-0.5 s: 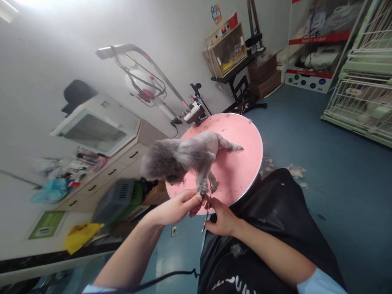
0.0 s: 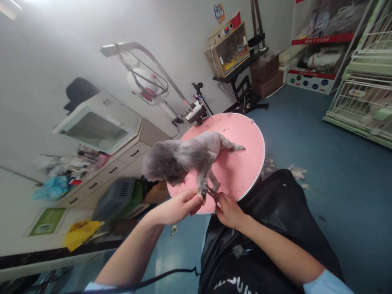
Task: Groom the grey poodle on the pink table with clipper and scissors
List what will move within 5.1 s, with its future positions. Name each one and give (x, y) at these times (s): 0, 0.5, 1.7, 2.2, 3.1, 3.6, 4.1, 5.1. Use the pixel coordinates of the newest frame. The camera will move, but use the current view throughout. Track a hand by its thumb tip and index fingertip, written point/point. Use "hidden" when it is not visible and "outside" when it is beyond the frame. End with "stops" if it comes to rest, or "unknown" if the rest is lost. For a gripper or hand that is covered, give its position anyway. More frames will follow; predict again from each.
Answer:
curved silver grooming scissors: (216, 198) (219, 196) (243, 202) (246, 239) (237, 224) (239, 226) (238, 225) (249, 225)
grey poodle: (191, 156) (192, 157) (190, 156) (202, 157) (210, 156) (208, 158) hidden (205, 159)
left hand: (207, 195)/(199, 206) (206, 201)/(199, 209) (201, 170)/(202, 174) (226, 193)/(225, 198) (230, 197)/(228, 203) (232, 197)/(230, 203) unknown
right hand: (217, 208)/(210, 193) (226, 200)/(215, 190) (233, 201)/(234, 207) (249, 269)/(238, 243) (239, 251)/(233, 231) (240, 252)/(232, 230) (236, 247)/(230, 226) (257, 243)/(246, 233)

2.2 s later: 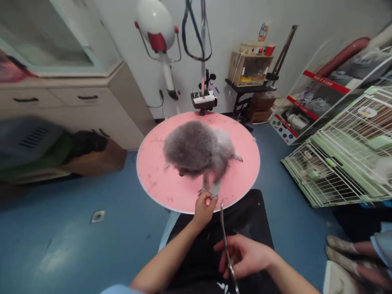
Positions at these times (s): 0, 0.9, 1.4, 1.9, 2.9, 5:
curved silver grooming scissors: (227, 249) (221, 232) (221, 234) (220, 233) (236, 235) (225, 198)
grey poodle: (202, 151) (211, 154) (208, 155) hidden (204, 155) (229, 144)
right hand: (231, 282)/(214, 252) (221, 262)/(210, 238) (220, 262)/(209, 237) (217, 257)/(209, 233) (247, 256)/(227, 243) (232, 199)/(227, 197)

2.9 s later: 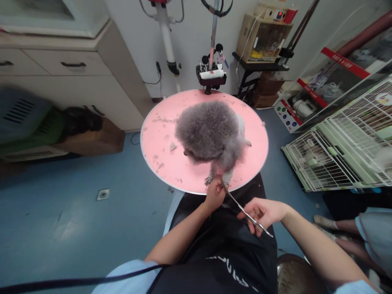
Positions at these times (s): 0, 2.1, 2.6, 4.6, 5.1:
curved silver grooming scissors: (246, 214) (233, 181) (236, 178) hidden hidden
grey poodle: (213, 137) (241, 127) (253, 126) hidden (236, 132)
left hand: (226, 185)/(220, 189) (233, 125)/(236, 138) (247, 132)/(248, 140) unknown
right hand: (259, 231)/(237, 220) (239, 182)/(234, 179) (243, 176)/(235, 172) outside outside

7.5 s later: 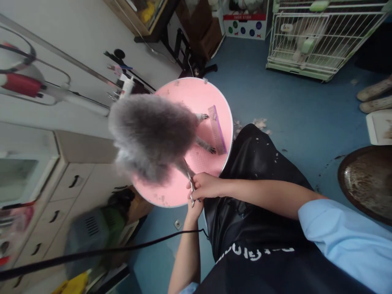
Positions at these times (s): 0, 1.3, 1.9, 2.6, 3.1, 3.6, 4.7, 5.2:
curved silver grooming scissors: (191, 182) (189, 197) (171, 205) (167, 199) (166, 199) (195, 176) (198, 145) (232, 196)
grey poodle: hidden (164, 131) (166, 128) (166, 119) (170, 120) (168, 115) (147, 118) (180, 105)
right hand: (191, 200)/(188, 192) (193, 220)/(182, 205) (174, 234)/(162, 219) (171, 224)/(160, 212) (169, 219)/(154, 208) (212, 191)/(201, 183) (188, 118)/(206, 131) (243, 214)/(234, 201)

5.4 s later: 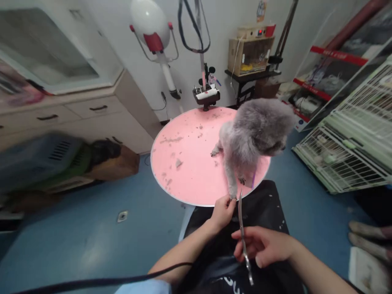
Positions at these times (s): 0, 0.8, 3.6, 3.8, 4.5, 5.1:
curved silver grooming scissors: (244, 243) (236, 191) (239, 211) (246, 207) (252, 204) (257, 203)
grey poodle: (250, 137) (267, 137) (296, 141) (300, 139) (303, 136) (301, 136)
left hand: (233, 200)/(232, 207) (244, 205)/(244, 208) (268, 207)/(267, 210) (271, 209)/(271, 211) (275, 211)/(271, 209) (272, 209)/(270, 208)
right hand: (257, 271)/(234, 240) (237, 208)/(231, 198) (227, 221)/(240, 228) (235, 216)/(248, 227) (251, 218)/(251, 211) (252, 212)/(253, 207)

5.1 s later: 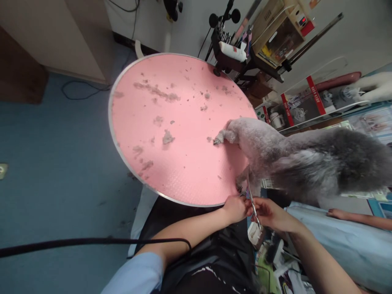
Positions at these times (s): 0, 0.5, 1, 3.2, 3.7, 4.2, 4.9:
curved silver grooming scissors: (255, 212) (251, 211) (263, 214) (243, 211) (245, 208) (244, 209) (263, 213)
purple metal comb: (247, 185) (247, 185) (259, 195) (201, 174) stops
grey poodle: (300, 162) (297, 157) (289, 156) (306, 159) hidden hidden (306, 157)
left hand: (249, 210)/(245, 208) (233, 199)/(230, 208) (243, 187)/(233, 191) (242, 218)/(242, 218) unknown
right hand: (250, 221)/(246, 213) (253, 200)/(252, 206) (254, 209)/(249, 212) (237, 228)/(235, 215) (237, 225)/(236, 213) (236, 225)/(234, 213) (265, 233)/(248, 210)

